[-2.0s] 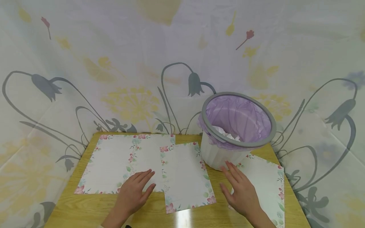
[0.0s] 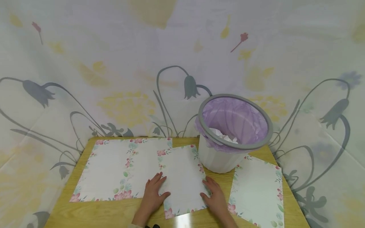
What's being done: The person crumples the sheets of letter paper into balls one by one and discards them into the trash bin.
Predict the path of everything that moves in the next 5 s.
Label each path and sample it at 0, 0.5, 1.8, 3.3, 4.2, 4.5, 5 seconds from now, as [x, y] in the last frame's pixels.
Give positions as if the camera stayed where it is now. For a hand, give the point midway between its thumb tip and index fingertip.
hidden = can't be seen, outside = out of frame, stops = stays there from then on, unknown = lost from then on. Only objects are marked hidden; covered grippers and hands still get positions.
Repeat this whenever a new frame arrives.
floral-bordered letter paper: [182, 180] [183, 180] [173, 179] [180, 175] [183, 172] [186, 173] [187, 176]
left hand: [170, 184] [170, 183] [157, 167] [157, 171] [160, 173] [165, 181] [171, 194]
right hand: [203, 186] [203, 186] [201, 188] [207, 177] [208, 173] stops

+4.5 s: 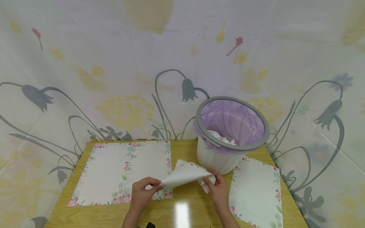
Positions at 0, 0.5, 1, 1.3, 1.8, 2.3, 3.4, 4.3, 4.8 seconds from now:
floral-bordered letter paper: [185, 175] [186, 178] [184, 176] [181, 185] [180, 182] [183, 182] [179, 179] [181, 183] [181, 182]
left hand: [164, 184] [170, 196] [172, 197] [184, 199] [181, 191] [185, 181] [181, 177] stops
right hand: [206, 172] [207, 172] [204, 173] [195, 178] [195, 175] [195, 175] [184, 181] [189, 180] [189, 181]

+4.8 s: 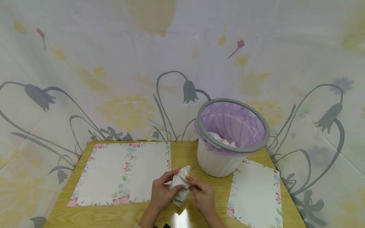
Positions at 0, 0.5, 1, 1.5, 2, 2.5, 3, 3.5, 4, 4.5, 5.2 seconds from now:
floral-bordered letter paper: [181, 184] [181, 186] [182, 186] [182, 185] [180, 182] [180, 181] [182, 183] [185, 181] [188, 178] [189, 177] [185, 181]
right hand: [189, 182] [189, 184] [189, 177] [189, 175] [185, 178] [185, 177] [189, 175] [198, 169] [196, 169] [193, 170] [193, 175]

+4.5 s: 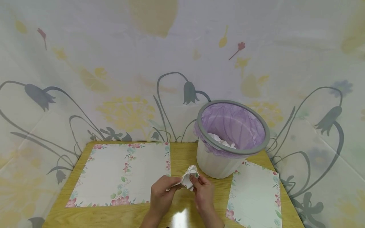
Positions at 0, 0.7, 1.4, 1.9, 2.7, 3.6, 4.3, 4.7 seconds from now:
floral-bordered letter paper: [189, 178] [185, 182] [185, 185] [184, 184] [184, 179] [184, 177] stops
left hand: [184, 182] [184, 182] [189, 185] [181, 181] [182, 182] [173, 172] [183, 172] [183, 170]
right hand: [193, 172] [192, 176] [190, 175] stops

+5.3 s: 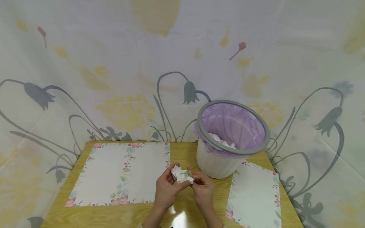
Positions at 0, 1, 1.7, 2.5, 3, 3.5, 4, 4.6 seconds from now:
left hand: [185, 170] [185, 173] [182, 173] [184, 174] [179, 172] [174, 174] [178, 175] [176, 178]

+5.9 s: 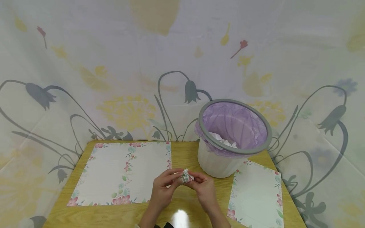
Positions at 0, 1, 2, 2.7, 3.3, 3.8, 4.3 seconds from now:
floral-bordered letter paper: [186, 177] [183, 179] [181, 176] [179, 176] [179, 176] [178, 175] [176, 174]
left hand: [185, 177] [185, 178] [180, 175] [177, 174] [178, 174] [177, 174] [175, 172]
right hand: [188, 176] [188, 176] [194, 174] [243, 163] [281, 144] [275, 129] [263, 132]

